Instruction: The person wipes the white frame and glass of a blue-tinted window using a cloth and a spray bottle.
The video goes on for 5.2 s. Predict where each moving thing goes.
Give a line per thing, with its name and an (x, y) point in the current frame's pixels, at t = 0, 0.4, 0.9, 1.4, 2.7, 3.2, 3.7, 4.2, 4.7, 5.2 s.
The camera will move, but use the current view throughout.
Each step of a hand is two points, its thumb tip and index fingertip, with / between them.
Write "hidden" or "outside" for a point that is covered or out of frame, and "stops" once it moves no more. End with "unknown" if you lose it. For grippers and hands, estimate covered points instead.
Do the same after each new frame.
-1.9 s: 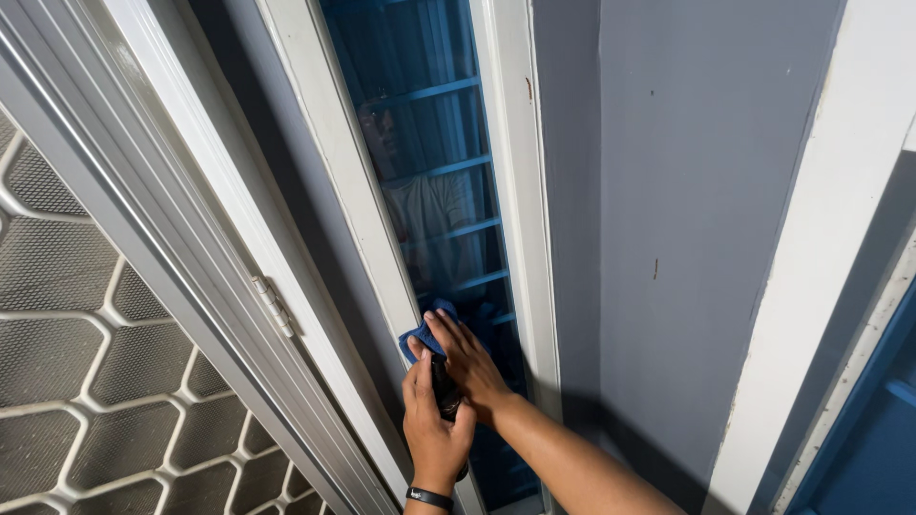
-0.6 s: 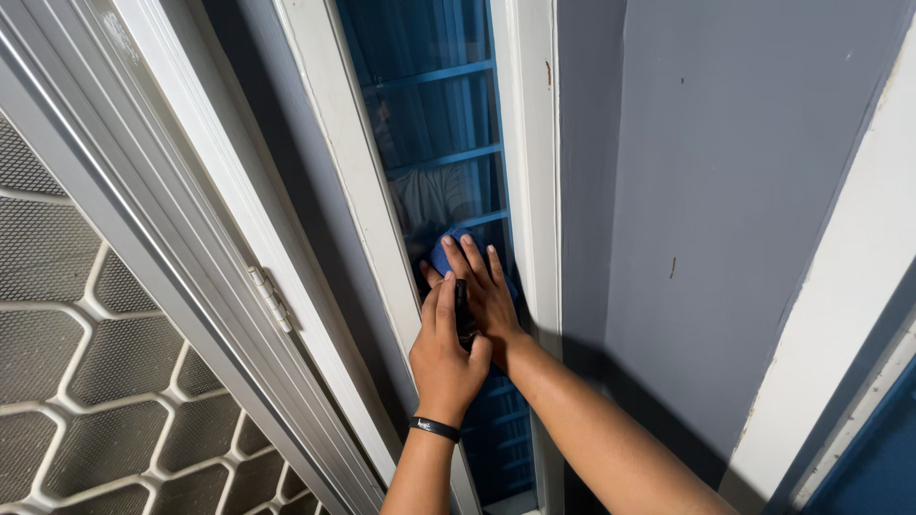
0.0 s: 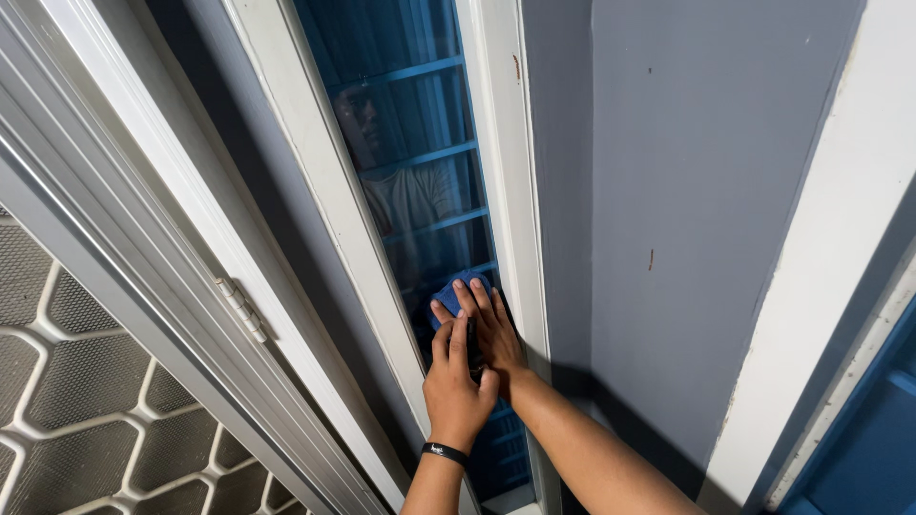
blue cleaning cloth: (461, 300) (444, 279) (449, 322) (449, 298) (446, 293) (443, 293) (453, 296) (513, 253) (515, 306) (507, 296)
small black spray bottle: (472, 355) (460, 334) (463, 382) (466, 356) (461, 343) (456, 345) (461, 359) (497, 339) (493, 375) (497, 380)
left hand: (483, 373)/(460, 313) (471, 354)/(444, 287) (476, 400)/(449, 337) (480, 381)/(447, 315) (474, 366)/(442, 300) (470, 369)/(436, 300) (478, 374)/(437, 314) (513, 355)/(469, 284) (509, 391)/(469, 326) (512, 397)/(472, 330)
right hand: (438, 347)/(433, 300) (421, 327)/(421, 275) (432, 372)/(424, 323) (433, 348)/(424, 300) (432, 337)/(420, 293) (424, 341)/(417, 291) (442, 345)/(426, 301) (475, 317)/(472, 265) (481, 360)/(474, 314) (478, 355)/(471, 304)

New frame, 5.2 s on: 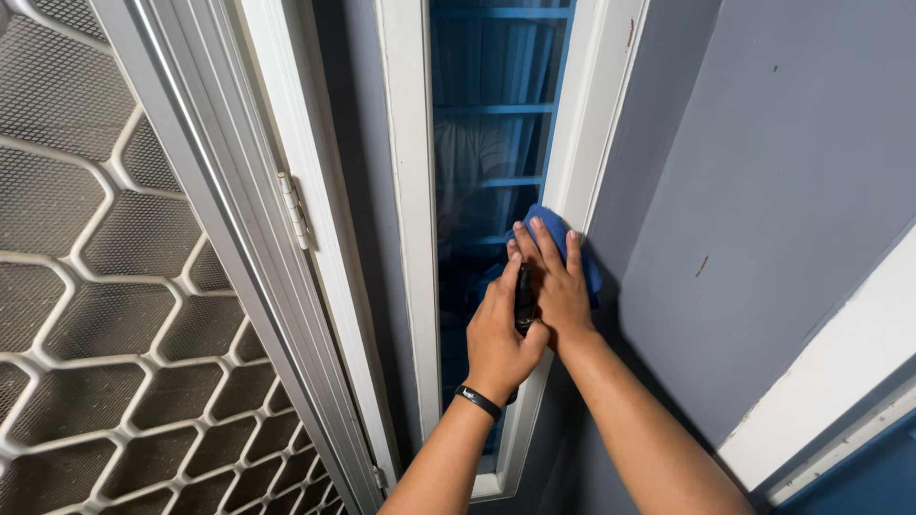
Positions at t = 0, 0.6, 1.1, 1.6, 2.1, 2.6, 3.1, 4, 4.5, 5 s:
blue cleaning cloth: (548, 240) (560, 234) (534, 261) (506, 266) (483, 228) (469, 248) (433, 251) (425, 250) (434, 273) (428, 249)
small black spray bottle: (524, 302) (533, 293) (514, 318) (491, 323) (461, 298) (460, 319) (426, 332) (424, 339) (435, 359) (434, 347)
left hand: (531, 321)/(516, 252) (540, 314)/(527, 247) (520, 334)/(508, 273) (496, 342)/(482, 281) (469, 316)/(454, 253) (466, 338)/(454, 274) (435, 347)/(417, 286) (432, 351)/(415, 295) (439, 374)/(429, 317) (442, 359)/(425, 300)
right hand: (506, 286)/(513, 238) (521, 274)/(522, 244) (495, 297)/(493, 265) (469, 304)/(470, 261) (435, 271)/(442, 230) (441, 281)/(442, 244) (411, 284)/(405, 250) (403, 284)/(394, 252) (412, 306)/(404, 274) (405, 285)/(395, 254)

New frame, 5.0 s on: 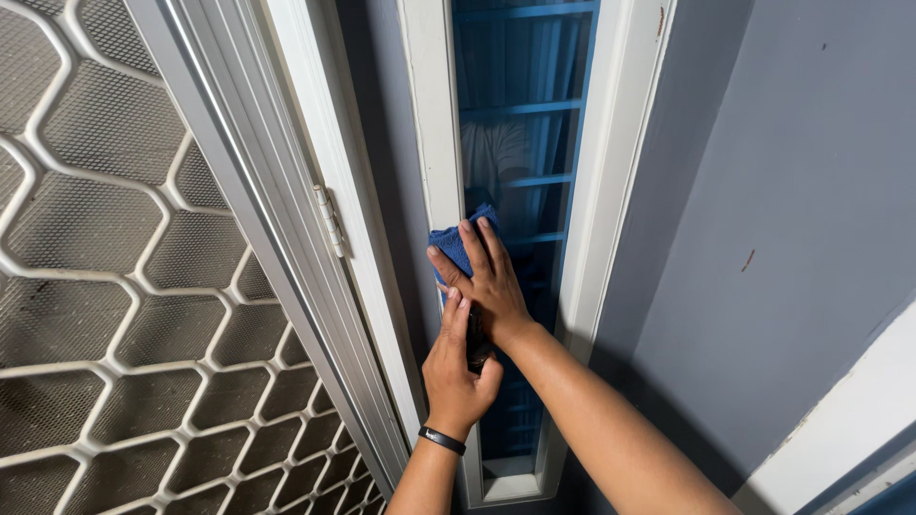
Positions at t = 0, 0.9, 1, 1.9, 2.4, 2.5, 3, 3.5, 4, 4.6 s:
blue cleaning cloth: (461, 245) (463, 226) (467, 228) (480, 212) (481, 219) (483, 216) (487, 230) (478, 230) (470, 231) (481, 247)
small black spray bottle: (477, 343) (491, 343) (494, 346) (506, 336) (507, 338) (509, 335) (513, 345) (506, 344) (503, 347) (508, 363)
left hand: (484, 355)/(464, 297) (494, 356)/(480, 291) (498, 360)/(485, 294) (509, 352)/(499, 283) (509, 356)/(501, 286) (511, 353)/(503, 282) (515, 362)/(506, 289) (512, 363)/(494, 291) (507, 367)/(490, 294) (513, 377)/(497, 306)
right hand: (440, 282)/(429, 253) (444, 272)/(424, 242) (449, 272)/(429, 244) (457, 264)/(439, 234) (461, 262)/(442, 237) (462, 261)/(444, 233) (472, 266)/(454, 239) (462, 270)/(445, 238) (456, 263)/(435, 241) (464, 277)/(452, 247)

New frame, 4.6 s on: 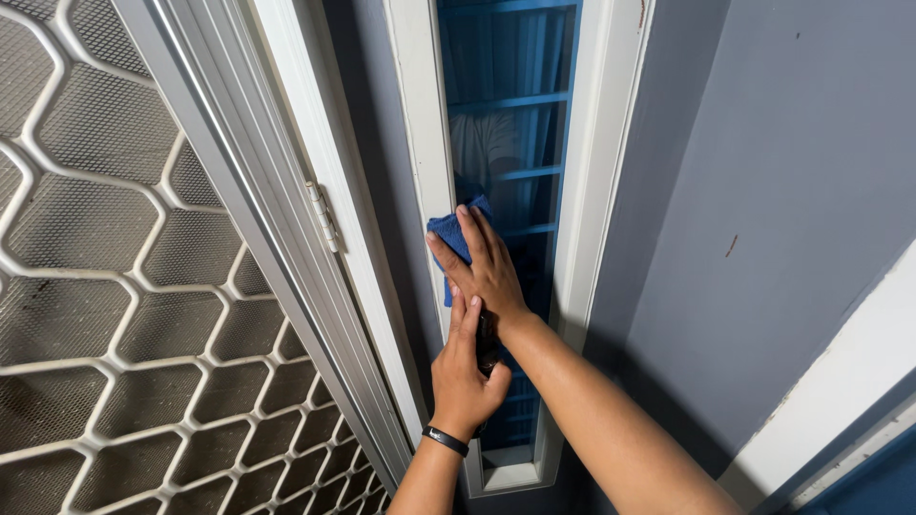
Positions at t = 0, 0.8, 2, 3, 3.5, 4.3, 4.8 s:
blue cleaning cloth: (458, 236) (480, 260) (480, 233) (591, 199) (626, 199) (684, 240) (875, 287)
small black spray bottle: (487, 348) (505, 362) (490, 347) (620, 320) (642, 318) (670, 396) (790, 484)
left hand: (493, 362)/(473, 293) (509, 380)/(496, 313) (493, 370)/(486, 295) (619, 338)/(624, 260) (645, 333)/(647, 260) (682, 416)/(674, 335) (799, 509)/(809, 412)
right hand: (443, 267)/(428, 237) (474, 299)/(450, 269) (469, 277)/(444, 246) (590, 226)/(579, 197) (619, 229)/(608, 192) (652, 276)/(646, 247) (804, 333)/(802, 290)

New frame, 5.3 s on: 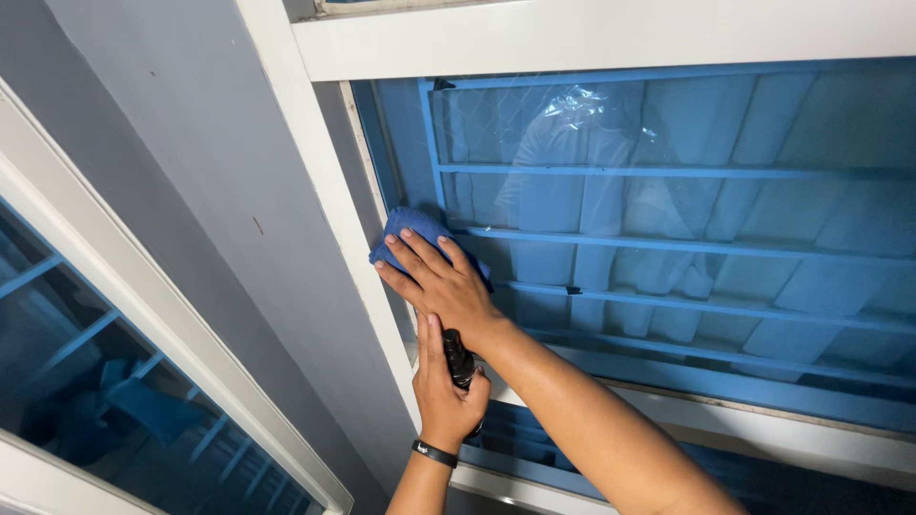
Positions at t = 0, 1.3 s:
blue cleaning cloth: (415, 243) (418, 221)
small black spray bottle: (458, 360) (437, 344)
left hand: (474, 369)/(429, 313) (447, 363)/(414, 286)
right hand: (410, 288)/(378, 261) (409, 266)/(385, 232)

